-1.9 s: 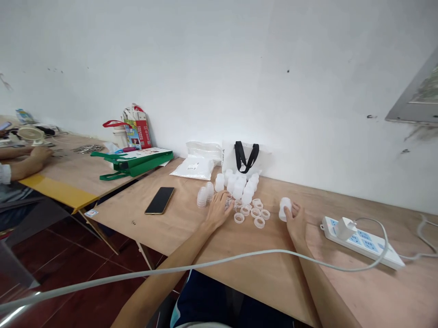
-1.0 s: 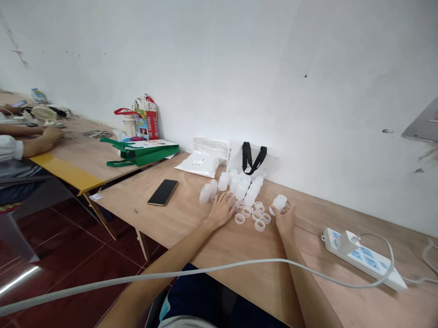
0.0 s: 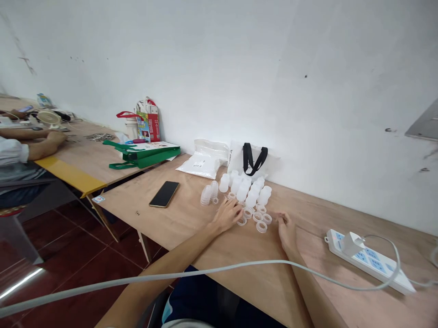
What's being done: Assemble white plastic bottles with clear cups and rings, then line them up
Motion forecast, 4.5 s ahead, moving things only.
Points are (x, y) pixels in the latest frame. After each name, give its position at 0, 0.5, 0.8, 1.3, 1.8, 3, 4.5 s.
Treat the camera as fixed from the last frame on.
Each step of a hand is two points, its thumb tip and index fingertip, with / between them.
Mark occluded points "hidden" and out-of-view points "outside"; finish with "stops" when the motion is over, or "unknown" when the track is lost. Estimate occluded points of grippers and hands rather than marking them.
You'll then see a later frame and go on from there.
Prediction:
large translucent ring: (261, 227) (258, 218) (258, 217) hidden hidden (270, 223) (245, 240)
large translucent ring: (242, 220) (242, 220) (242, 220) (242, 220) (246, 218) (247, 220) (241, 229)
left hand: (243, 210)/(240, 214) (238, 204)/(238, 202) (238, 209)/(239, 203) (236, 206)/(238, 203) (237, 208)/(238, 204) (249, 225)/(251, 220) (249, 233)/(248, 232)
right hand: (279, 215)/(275, 215) (258, 221)/(260, 210) (258, 221)/(258, 210) (247, 230)/(240, 219) (252, 223)/(247, 216) (268, 226)/(267, 217) (261, 224)/(257, 225)

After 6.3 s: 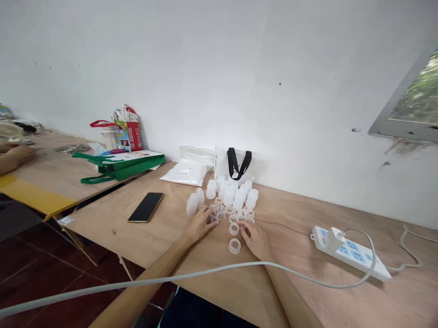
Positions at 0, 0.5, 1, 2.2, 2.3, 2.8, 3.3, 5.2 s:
large translucent ring: (235, 246) (235, 246) (235, 246) (233, 245) (232, 248) (232, 245) (233, 244) (224, 248)
large translucent ring: (234, 229) (234, 229) (234, 229) (234, 229) (234, 229) (233, 229) (232, 230) (223, 234)
small clear ring: hidden hidden hidden (221, 236) (218, 237) (209, 244) stops
small clear ring: hidden hidden hidden (201, 225) (203, 225) (208, 224) (221, 233) (213, 234)
left hand: (217, 221)/(216, 216) (218, 219)/(218, 212) (220, 216)/(220, 211) (227, 245)/(230, 229) (220, 235)/(222, 226) (208, 224)/(209, 224) (221, 227)/(221, 220) (196, 203)/(192, 199)
right hand: (243, 228)/(236, 225) (243, 229)/(237, 223) (243, 230)/(237, 224) (236, 254)/(231, 231) (232, 253)/(230, 230) (227, 246)/(227, 227) (229, 246)/(228, 227) (222, 271)/(226, 241)

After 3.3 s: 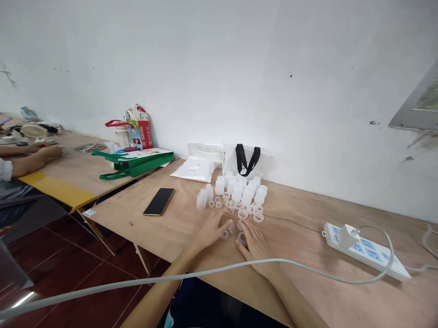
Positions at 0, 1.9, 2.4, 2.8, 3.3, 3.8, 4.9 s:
white plastic bottle: (260, 195) (260, 195) (260, 195) (260, 195) (260, 195) (260, 195) (247, 196)
clear plastic cup: hidden (201, 195) (201, 197) (222, 196) (272, 233) (268, 238) (268, 238)
clear plastic cup: hidden (201, 193) (201, 195) (220, 193) (269, 232) (271, 260) (270, 258)
large translucent ring: (241, 225) (232, 228) stops
left hand: (230, 221)/(230, 215) (205, 198)/(202, 194) (206, 200)/(202, 193) (229, 203)/(224, 189) (269, 242)/(270, 231) (282, 284)/(277, 250) (225, 217)/(226, 222)
right hand: (238, 240)/(237, 222) (232, 263)/(236, 234) (232, 264)/(232, 236) (236, 256)/(246, 229) (276, 241)/(290, 228) (274, 208)/(279, 197) (256, 197)/(250, 189)

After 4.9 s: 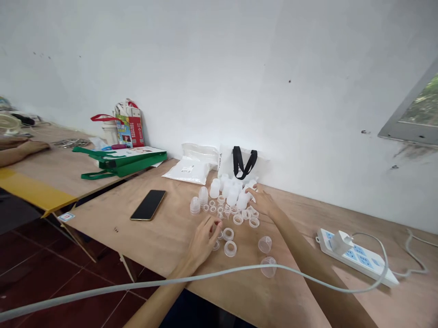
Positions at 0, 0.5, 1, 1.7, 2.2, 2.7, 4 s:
white plastic bottle: (243, 200) (247, 201) (277, 227) (303, 236) (303, 236) (299, 231) (259, 268)
white plastic bottle: hidden (249, 189) (264, 206) (262, 217) (244, 228) (249, 230) (249, 231)
left hand: (220, 223)/(221, 228) (222, 226)/(224, 231) (224, 228)/(225, 234) (229, 232)/(228, 222) (246, 237)/(246, 217) (250, 240)/(241, 215) (233, 243)/(235, 244)
right hand: (253, 201)/(246, 193) (259, 196)/(255, 197) (273, 201)/(268, 200) (278, 218)/(270, 219) (257, 229)/(247, 223) (298, 245)/(302, 240) (264, 250)/(256, 249)

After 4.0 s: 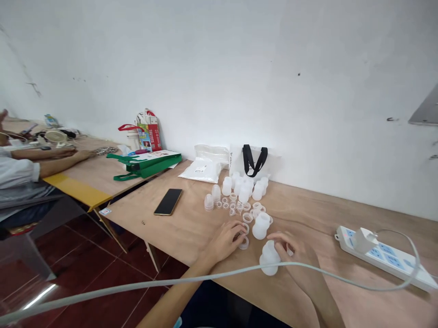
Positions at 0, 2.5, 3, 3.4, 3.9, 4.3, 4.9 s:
white plastic bottle: (270, 258) (263, 247) stops
large translucent ring: (244, 229) (242, 228) (242, 228) (240, 229) (235, 211) (234, 209) (251, 227)
left hand: (245, 236)/(247, 237) (237, 226)/(235, 228) (239, 231)/(243, 228) (241, 236)/(239, 232) (238, 218)/(235, 220) (238, 215)/(235, 221) (257, 234)/(253, 238)

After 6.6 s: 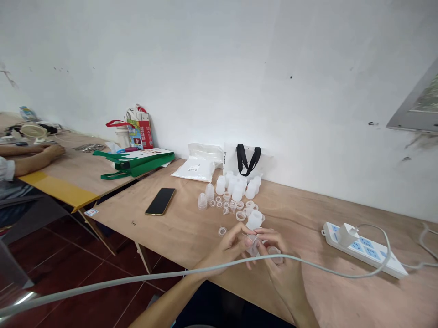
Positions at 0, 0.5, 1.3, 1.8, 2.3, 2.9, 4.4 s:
left hand: (254, 242)/(255, 239) (260, 245)/(264, 234) (254, 238)/(261, 233) (256, 242)/(261, 238) (256, 240)/(262, 236) (254, 240)/(259, 238) (255, 241)/(263, 240)
right hand: (261, 242)/(256, 242) (258, 240)/(259, 241) (254, 244)/(252, 233) (254, 242)/(255, 237) (254, 242)/(253, 236) (253, 241)/(250, 237) (250, 242)/(249, 244)

